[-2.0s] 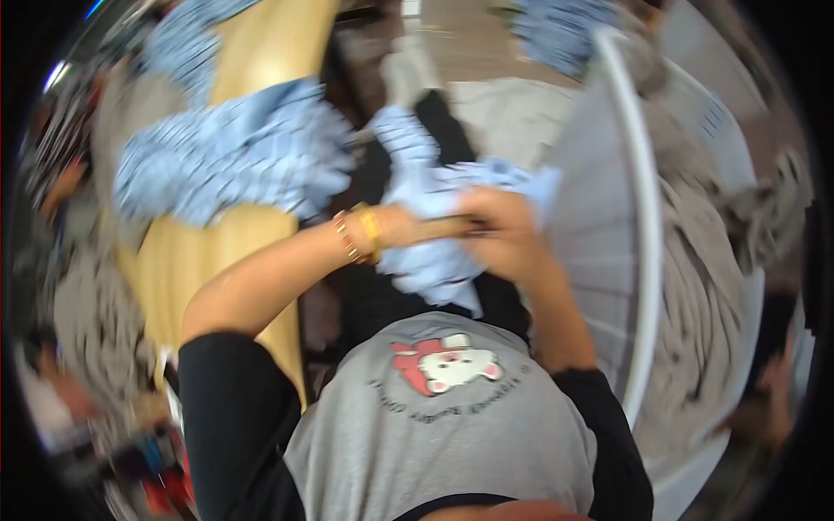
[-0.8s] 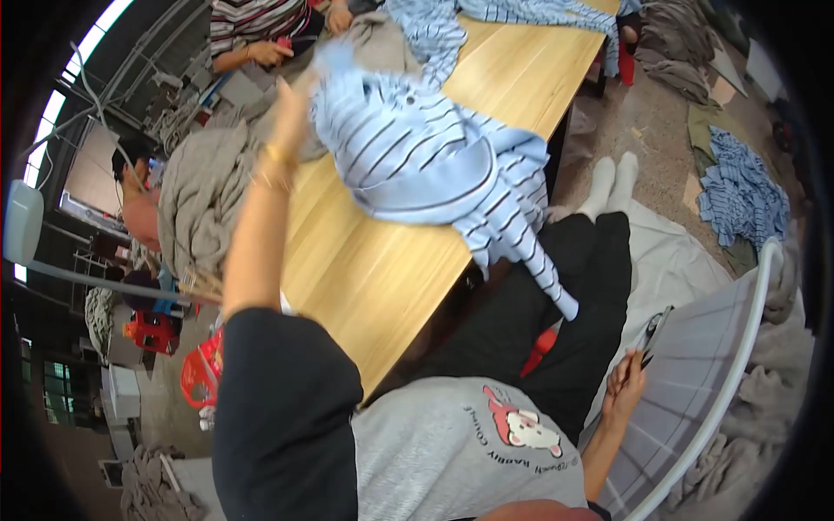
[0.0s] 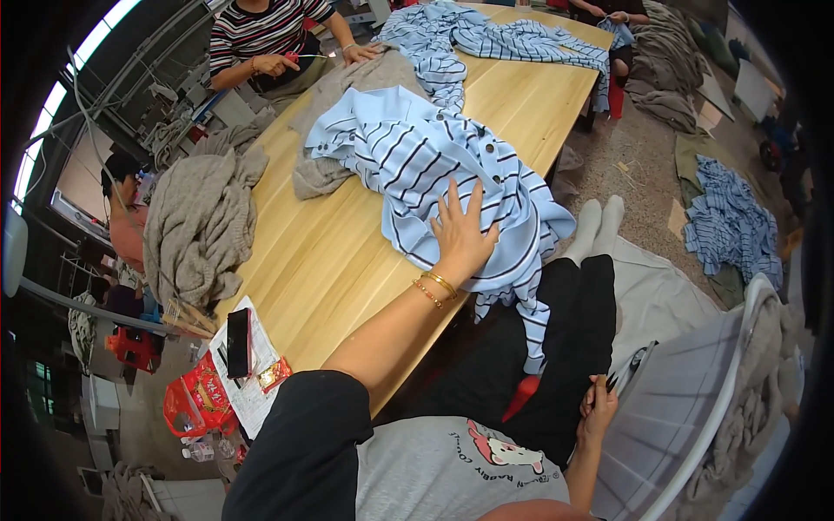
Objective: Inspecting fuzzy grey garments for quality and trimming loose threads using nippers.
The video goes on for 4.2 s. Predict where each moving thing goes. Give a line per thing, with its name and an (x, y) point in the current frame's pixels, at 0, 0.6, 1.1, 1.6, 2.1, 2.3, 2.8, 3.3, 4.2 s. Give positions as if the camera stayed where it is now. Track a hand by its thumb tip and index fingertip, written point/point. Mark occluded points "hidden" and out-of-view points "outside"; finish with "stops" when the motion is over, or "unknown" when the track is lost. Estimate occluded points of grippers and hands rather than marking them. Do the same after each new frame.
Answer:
light blue striped shirt: (437, 176) (426, 177) (432, 185) (462, 123) (511, 129) (598, 168) (471, 72) hidden hidden
light blue striped shirt: (537, 234) (537, 234) (535, 223) (546, 171) (553, 147) (605, 179) hidden hidden hidden
black thread nippers: (609, 386) (612, 383) (612, 383) (613, 383) (596, 373) (600, 376) (635, 412) (682, 463) (635, 451)
fuzzy grey cardigan: hidden hidden hidden hidden hidden (744, 434) (744, 434) (715, 447) (553, 358)
left hand: (493, 228)/(477, 183) (495, 231)/(478, 185) (493, 233)/(482, 189) (496, 150)/(496, 121) (561, 132)/(566, 113) (619, 188)/(621, 157) (512, 189)/(511, 154) (622, 356)/(628, 355) (470, 327)/(481, 326)

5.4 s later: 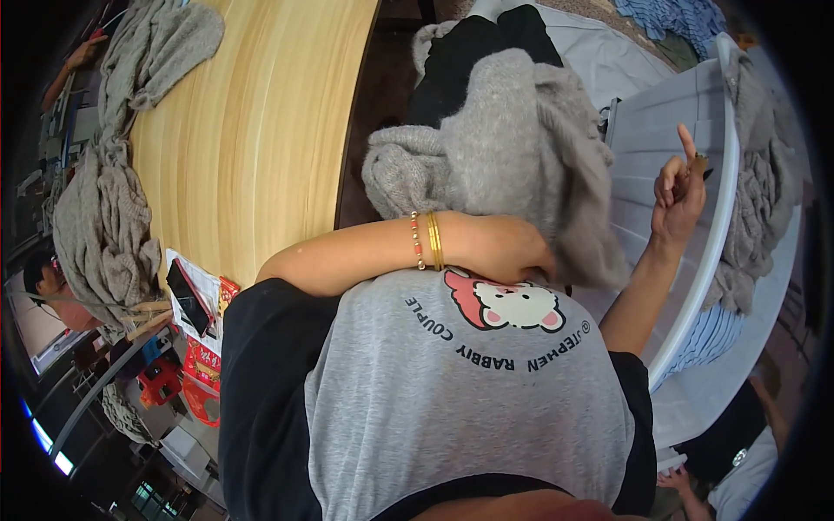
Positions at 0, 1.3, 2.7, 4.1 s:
black thread nippers: (701, 173) (640, 194) (596, 146) (570, 183)
fuzzy grey cardigan: (502, 156) (526, 210) (493, 186) (476, 171)
left hand: (534, 274)/(552, 277) (562, 133)/(558, 136) (487, 146)/(470, 137) (401, 129)/(394, 109)
right hand: (697, 156)/(673, 127) (589, 219)/(573, 186) (578, 144)/(576, 139) (554, 179)/(551, 139)

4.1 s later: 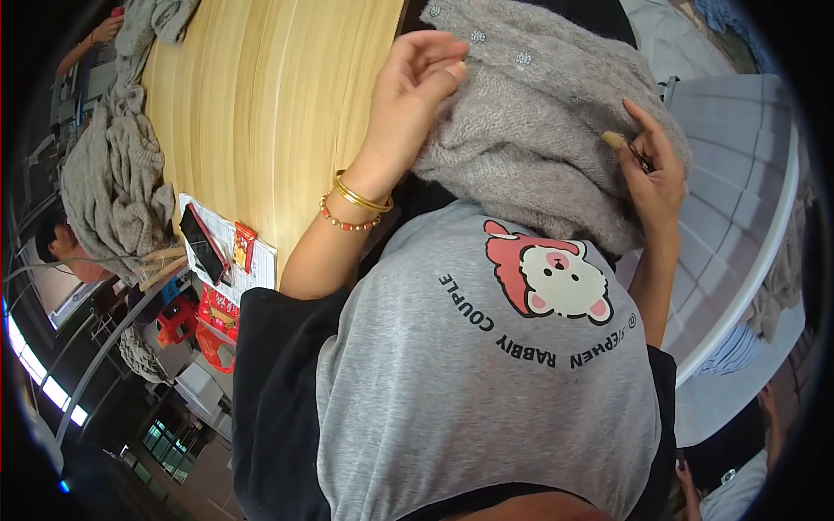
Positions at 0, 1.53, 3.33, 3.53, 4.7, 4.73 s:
black thread nippers: (640, 158) (657, 152) hidden hidden hidden hidden
fuzzy grey cardigan: (541, 124) (537, 107) outside outside (258, 60) (258, 60)
fuzzy grey cardigan: hidden hidden hidden hidden (706, 49) (691, 37)
left hand: (456, 63)/(446, 39) (477, 2)/outside (283, 26)/(274, 2) (229, 32)/(224, 11) outside outside
right hand: (622, 148)/(626, 104) (642, 139)/(645, 118) unknown

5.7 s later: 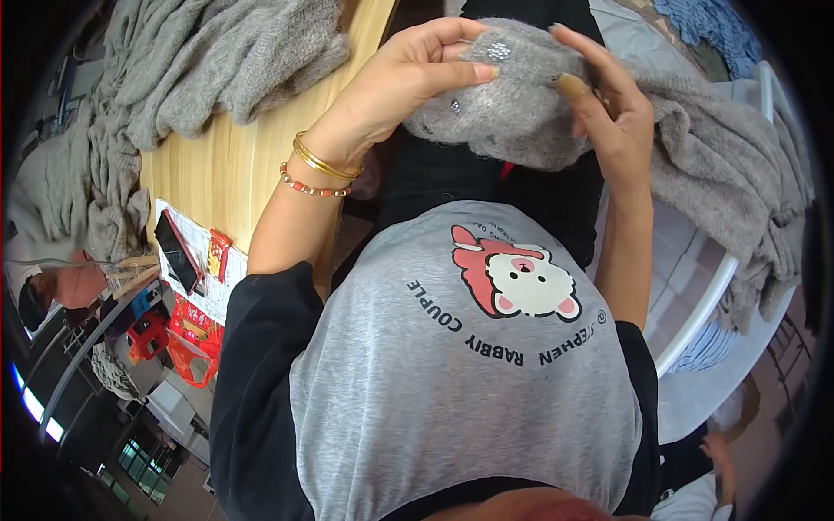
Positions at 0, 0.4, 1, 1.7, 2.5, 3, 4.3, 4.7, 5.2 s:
black thread nippers: (602, 99) (633, 93) (634, 97) (626, 96) (540, 95) (562, 104) (625, 97) (598, 93) (602, 100)
fuzzy grey cardigan: (547, 98) (555, 95) (561, 104) (555, 100) (547, 86) (544, 90) (558, 90) (568, 104) (558, 99)
left hand: (490, 73)/(502, 40) (485, 52)/(504, 44) (512, 112)/(511, 87) (516, 85)/(515, 76) (507, 61)/(503, 62) (495, 39)/(509, 47) (518, 97)/(511, 96) (505, 62)/(508, 65) (510, 84)/(504, 69)
right hand: (565, 80)/(565, 43) (600, 86)/(596, 73) (605, 92)/(600, 79) (601, 90)/(602, 77) (549, 104)/(534, 71) (534, 112)/(528, 91) (598, 100)/(591, 84) (577, 99)/(568, 91) (578, 108)/(569, 98)

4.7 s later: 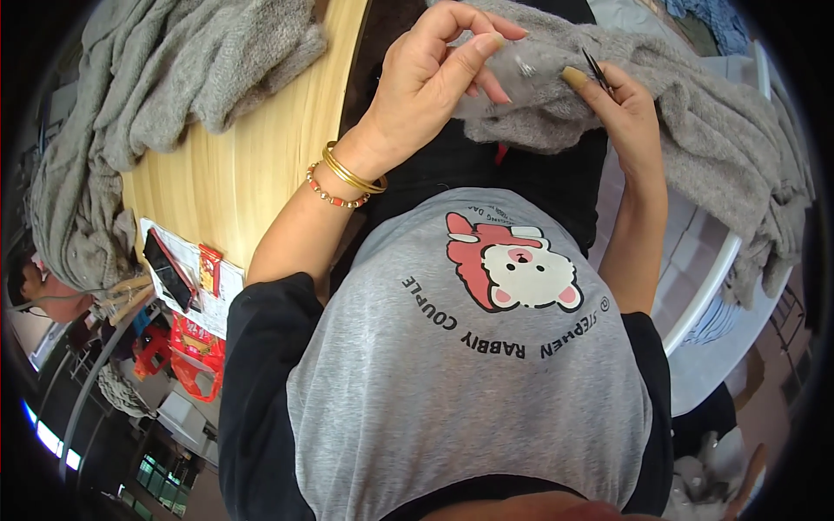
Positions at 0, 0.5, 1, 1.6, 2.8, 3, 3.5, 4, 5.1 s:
black thread nippers: (598, 73) (603, 81) (601, 82) (602, 78) (540, 67) (567, 73) (601, 66) (594, 110) hidden
fuzzy grey cardigan: (567, 85) (558, 81) (550, 87) (565, 79) (561, 71) (539, 78) (539, 76) (584, 72) outside
left hand: (502, 43)/(504, 47) (504, 66)/(496, 50) (513, 70)/(507, 61) (507, 46)/(519, 50) (501, 33)/(513, 35) (479, 10)/(506, 18) (493, 45)/(515, 34) (510, 52)/(525, 49) unknown
right hand: (576, 79)/(565, 71) (578, 89)/(567, 79) (578, 92)/(569, 79) (581, 77)/(579, 56) (552, 78)/(540, 47) (532, 82)/(526, 58) (568, 68)/(563, 64) (555, 117)/(554, 111) unknown

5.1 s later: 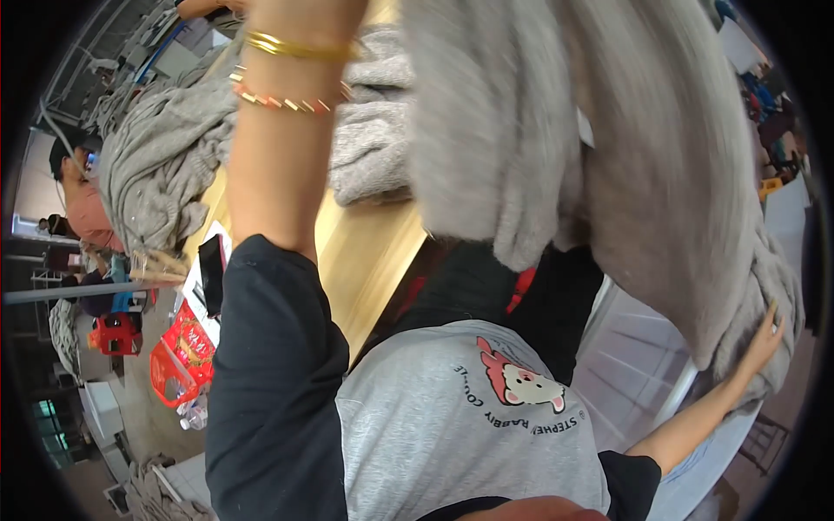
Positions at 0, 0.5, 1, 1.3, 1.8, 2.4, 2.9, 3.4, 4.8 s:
black thread nippers: (777, 320) (758, 340) (741, 320) (749, 325) (666, 308) (728, 305) (775, 285) (546, 314) (504, 317)
fuzzy grey cardigan: (586, 130) (379, 154) (342, 136) stops
fuzzy grey cardigan: (762, 319) (762, 319) (755, 319) (755, 329) (741, 311) (737, 345) (733, 368) stops
fuzzy grey cardigan: hidden hidden hidden hidden hidden (773, 347) (773, 290) (633, 256) (565, 251)
left hand: outside (276, 44)/(255, 43) (489, 156)/(497, 119) (513, 180)/(530, 145) (569, 213)/(581, 198) (607, 232)/(612, 229) (598, 239)/(604, 242) (589, 225)/(605, 216) (605, 287)/(607, 262)
right hand: (773, 307)/(782, 316) (755, 326)/(768, 332) (739, 318)/(761, 305) (750, 325)/(769, 314) (643, 309)/(651, 319) (717, 299)/(738, 286) (767, 277)/(773, 277) (543, 319)/(552, 302) (500, 329)/(494, 328)

